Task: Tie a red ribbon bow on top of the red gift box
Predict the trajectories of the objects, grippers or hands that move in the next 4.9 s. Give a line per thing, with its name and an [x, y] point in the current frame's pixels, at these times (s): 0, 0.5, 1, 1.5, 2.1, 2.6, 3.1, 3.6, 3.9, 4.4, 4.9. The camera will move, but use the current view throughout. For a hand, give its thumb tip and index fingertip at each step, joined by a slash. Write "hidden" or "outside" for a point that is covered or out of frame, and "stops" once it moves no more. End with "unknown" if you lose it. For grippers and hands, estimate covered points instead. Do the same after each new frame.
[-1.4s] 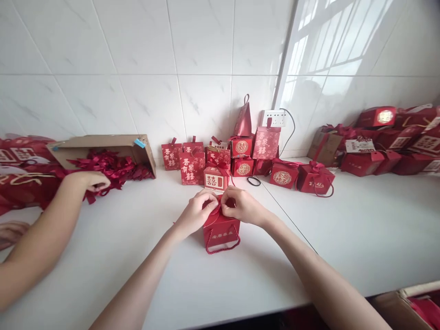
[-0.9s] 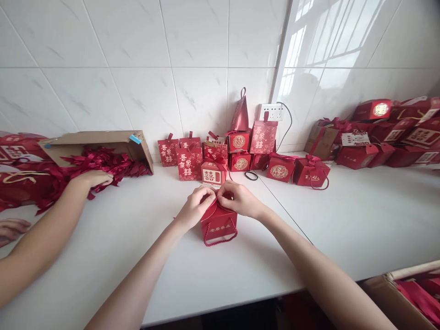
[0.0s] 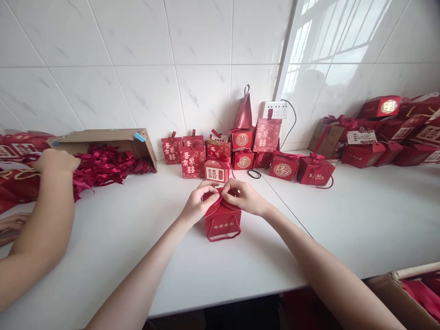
red satin ribbon: [221, 194] [220, 194] [220, 194] [222, 193] [221, 197] [224, 195] [220, 200] [217, 199] [217, 196] [212, 195] [210, 191]
left hand: [220, 195]/[219, 198] [218, 192]/[215, 198] [217, 191]/[216, 195] [218, 191]/[218, 197] [220, 200]/[214, 201] [222, 193]/[214, 200] [222, 203]/[216, 206] [221, 198]/[211, 203] [218, 196]/[208, 202] [200, 188]/[200, 187] [201, 187]/[200, 187]

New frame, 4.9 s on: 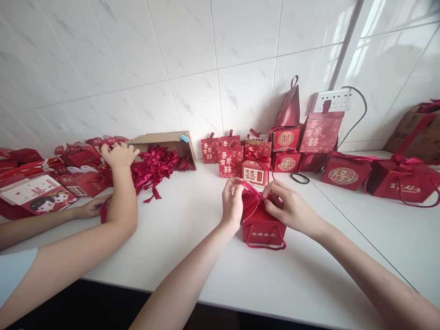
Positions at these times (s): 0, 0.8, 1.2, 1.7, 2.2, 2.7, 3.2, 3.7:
red satin ribbon: [253, 191] [251, 196] [251, 194] [230, 191] [230, 194] [232, 190] [233, 192] [269, 196]
left hand: [243, 185]/[242, 185] [233, 178]/[232, 190] [226, 172]/[233, 189] [199, 171]/[204, 174] [202, 173]/[207, 178] [199, 171]/[209, 180] [200, 171]/[212, 181] [205, 172]/[214, 179]
right hand: [267, 201]/[265, 202] [266, 205]/[264, 205] [267, 205]/[267, 206] [266, 206]/[264, 208] [260, 197]/[265, 205] [271, 188]/[281, 192] [279, 191]/[288, 190] [311, 164]/[316, 174]

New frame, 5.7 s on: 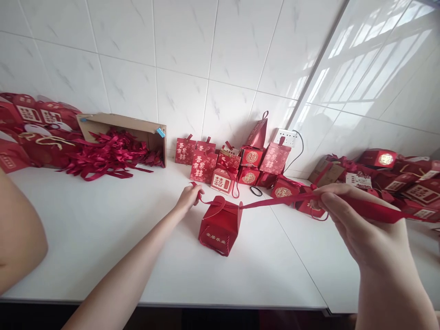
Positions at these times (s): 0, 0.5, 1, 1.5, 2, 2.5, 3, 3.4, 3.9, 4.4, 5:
red gift box with cord handles: [220, 226] [220, 226] [223, 229] [213, 215] stops
red satin ribbon: [258, 204] [256, 204] [253, 214] [239, 171] [236, 148] [241, 145] [244, 144] [239, 149] [228, 155] [233, 152] [233, 152]
left hand: [202, 187]/[202, 194] [207, 189]/[203, 199] [203, 164]/[198, 173] [232, 146]/[223, 164] [233, 151]/[234, 152] [233, 150]/[234, 148] [246, 149]/[244, 156] [241, 140]/[236, 148] [234, 134]/[232, 146] [238, 141]/[236, 154] [238, 139]/[237, 152]

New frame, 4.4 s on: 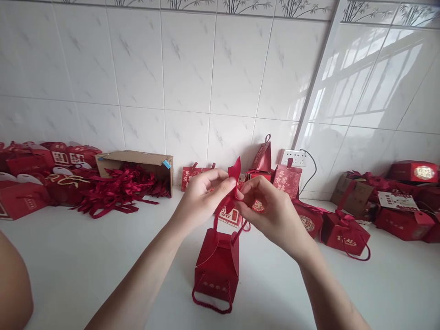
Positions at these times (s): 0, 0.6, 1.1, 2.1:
red satin ribbon: [234, 188] [234, 188] [237, 190] [240, 211]
left hand: [237, 178]/[237, 190] [236, 176]/[238, 188] [235, 177]/[237, 187] [207, 191]/[202, 195]
right hand: [240, 203]/[243, 199] [239, 198]/[236, 194] [250, 186]/[243, 183] [289, 214]/[294, 204]

